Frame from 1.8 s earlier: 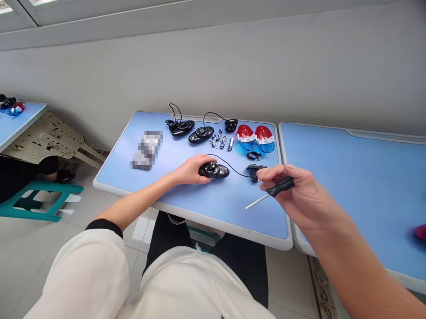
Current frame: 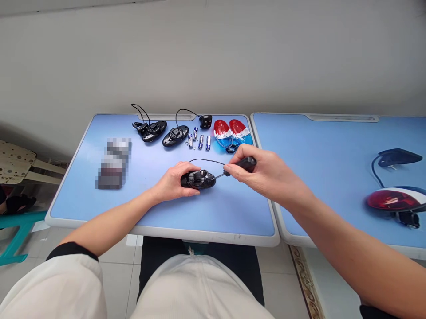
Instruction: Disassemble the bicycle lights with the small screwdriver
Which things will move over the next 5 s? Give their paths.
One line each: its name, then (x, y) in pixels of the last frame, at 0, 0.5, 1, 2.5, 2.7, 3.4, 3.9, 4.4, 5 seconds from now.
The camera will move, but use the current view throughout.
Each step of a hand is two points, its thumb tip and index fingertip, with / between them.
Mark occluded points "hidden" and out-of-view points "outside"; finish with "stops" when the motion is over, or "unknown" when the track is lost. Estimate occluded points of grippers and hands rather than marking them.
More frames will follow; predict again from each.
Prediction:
small black-handled screwdriver: (236, 168) (231, 166) (232, 164) (228, 161) (228, 161) (230, 164) (230, 160) (234, 164) (233, 161)
black ring mounting clamp: (202, 175) (204, 172) (204, 169) (201, 165) (201, 166) (202, 166) (205, 166) stops
left hand: (200, 194)/(201, 173) (200, 192)/(201, 168) (198, 186)/(180, 143) (198, 186)/(194, 165) (198, 187)/(195, 166) (198, 187)/(194, 166) (196, 186)/(196, 170) (196, 186)/(198, 166) (197, 186)/(199, 166)
right hand: (225, 167)/(235, 171) (220, 167)/(235, 167) (224, 168)/(231, 166) (216, 165)/(229, 164) (223, 168)/(225, 165) (216, 169)/(227, 169) (215, 161)/(226, 163) (220, 165)/(234, 167) (226, 167)/(233, 163)

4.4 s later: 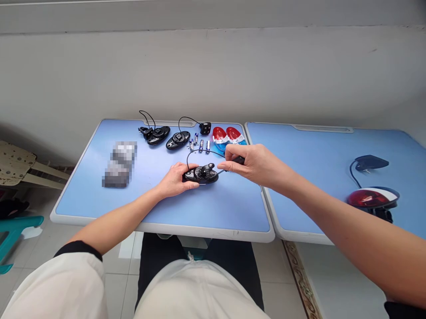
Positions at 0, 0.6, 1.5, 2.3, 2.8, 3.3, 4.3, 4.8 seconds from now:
small black-handled screwdriver: (233, 162) (232, 160) (198, 163) (186, 164) (185, 162) (184, 163) (188, 162) (188, 163)
left hand: (198, 185)/(200, 167) (199, 185)/(200, 168) (198, 189)/(197, 179) (197, 187)/(195, 180) (196, 187)/(194, 180) (197, 187)/(196, 175) stops
right hand: (220, 163)/(233, 165) (226, 165)/(232, 162) (194, 167)/(198, 168) (182, 167)/(183, 166) (181, 169)/(180, 165) (178, 168)/(183, 166) (181, 166)/(186, 168) (182, 169)/(184, 166)

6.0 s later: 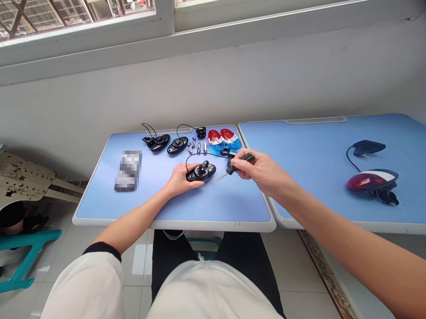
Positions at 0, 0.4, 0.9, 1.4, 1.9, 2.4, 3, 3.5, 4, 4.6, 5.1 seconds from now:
small black-handled screwdriver: (235, 167) (226, 154) (217, 153) (209, 151) (210, 149) (210, 152) (210, 157) (210, 152) (210, 152) (215, 146) (226, 141)
black ring mounting clamp: (204, 166) (203, 167) (201, 167) (202, 167) (202, 167) (202, 167) (204, 167) (203, 167) (203, 167) (205, 166) (214, 160)
right hand: (228, 161)/(238, 164) (213, 158)/(220, 159) (209, 158)/(216, 158) (204, 158)/(208, 153) (203, 152)/(211, 153) (205, 158)/(208, 157) (201, 155)/(213, 154) (203, 154)/(209, 152) (210, 158)/(208, 154) (209, 152)/(211, 150) (218, 138)/(226, 140)

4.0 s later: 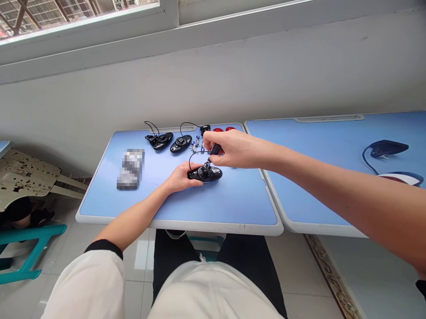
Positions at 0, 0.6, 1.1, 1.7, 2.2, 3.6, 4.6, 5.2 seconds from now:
black bicycle light base with wired switch: (205, 174) (204, 174) (206, 174) (204, 173) (205, 173) (206, 173) (218, 167) (205, 166)
small black-handled screwdriver: (215, 151) (220, 144) (232, 139) (236, 129) (232, 134) (251, 188) (238, 187) (257, 191)
black ring mounting clamp: (207, 167) (208, 166) (218, 160) (221, 145) (221, 152) (217, 149) stops
left hand: (203, 184)/(207, 168) (202, 184)/(206, 167) (203, 184)/(205, 166) (202, 183)/(205, 167) (203, 183)/(205, 165) (208, 184)/(205, 168) (222, 177)/(219, 164) (210, 176)/(206, 161)
right hand: (214, 158)/(212, 153) (213, 151)/(216, 149) (223, 136)/(232, 138) (233, 124)/(241, 124) (227, 133)/(231, 132) (229, 180)/(229, 175) (223, 179)/(223, 173) (236, 182)/(237, 171)

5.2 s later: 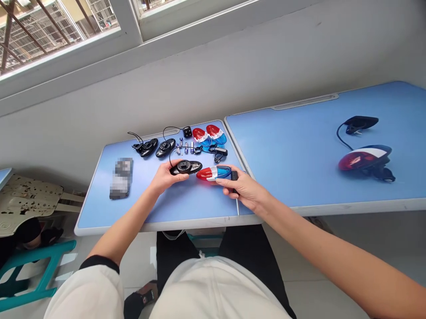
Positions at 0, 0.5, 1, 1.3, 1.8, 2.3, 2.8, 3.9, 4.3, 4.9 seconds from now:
small black-handled screwdriver: (235, 184) (242, 184) (222, 180) (228, 160) (236, 131) (235, 126) (214, 187) (213, 181) stops
red, white and blue light cover: (214, 174) (215, 170) (188, 186) (190, 188) (220, 130) (216, 132) stops
left hand: (190, 177)/(188, 162) (182, 175)/(182, 163) (180, 173)/(180, 164) (182, 172)/(180, 161) (182, 180)/(182, 166) (182, 180)/(182, 166) (182, 179)/(183, 165) (185, 188)/(183, 163) (193, 174)/(196, 169) (177, 148)/(179, 150)
right hand: (214, 179)/(217, 168) (224, 174)/(225, 162) (204, 176)/(205, 177) (197, 204)/(195, 206) (228, 139)/(228, 137) (230, 135)/(223, 130) (198, 169)/(200, 175) (199, 171)/(202, 173) (198, 172)/(201, 175) (198, 174)/(203, 177)

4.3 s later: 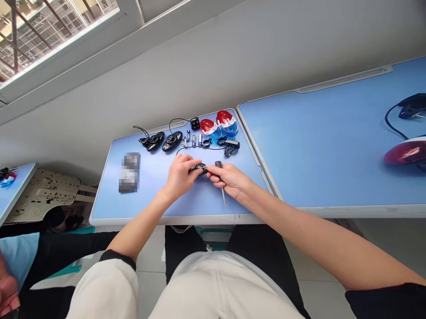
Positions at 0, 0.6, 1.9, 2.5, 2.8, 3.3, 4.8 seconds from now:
black bicycle light base with wired switch: (198, 168) (193, 169) (211, 181) (214, 182) (213, 180) (208, 172) (199, 170)
small black-handled screwdriver: (221, 179) (222, 180) (247, 187) (251, 189) (250, 185) (239, 176) (197, 180)
left hand: (200, 169)/(203, 164) (182, 141)/(185, 144) (196, 162)/(197, 155) (191, 151)/(195, 152) (190, 170)/(193, 174) (194, 172)/(192, 175) (189, 173)/(183, 178)
right hand: (205, 167)/(209, 170) (205, 168)/(211, 172) (221, 180)/(234, 186) (228, 180)/(237, 188) (225, 177)/(236, 183) (218, 166)/(229, 172) (199, 180)/(188, 178)

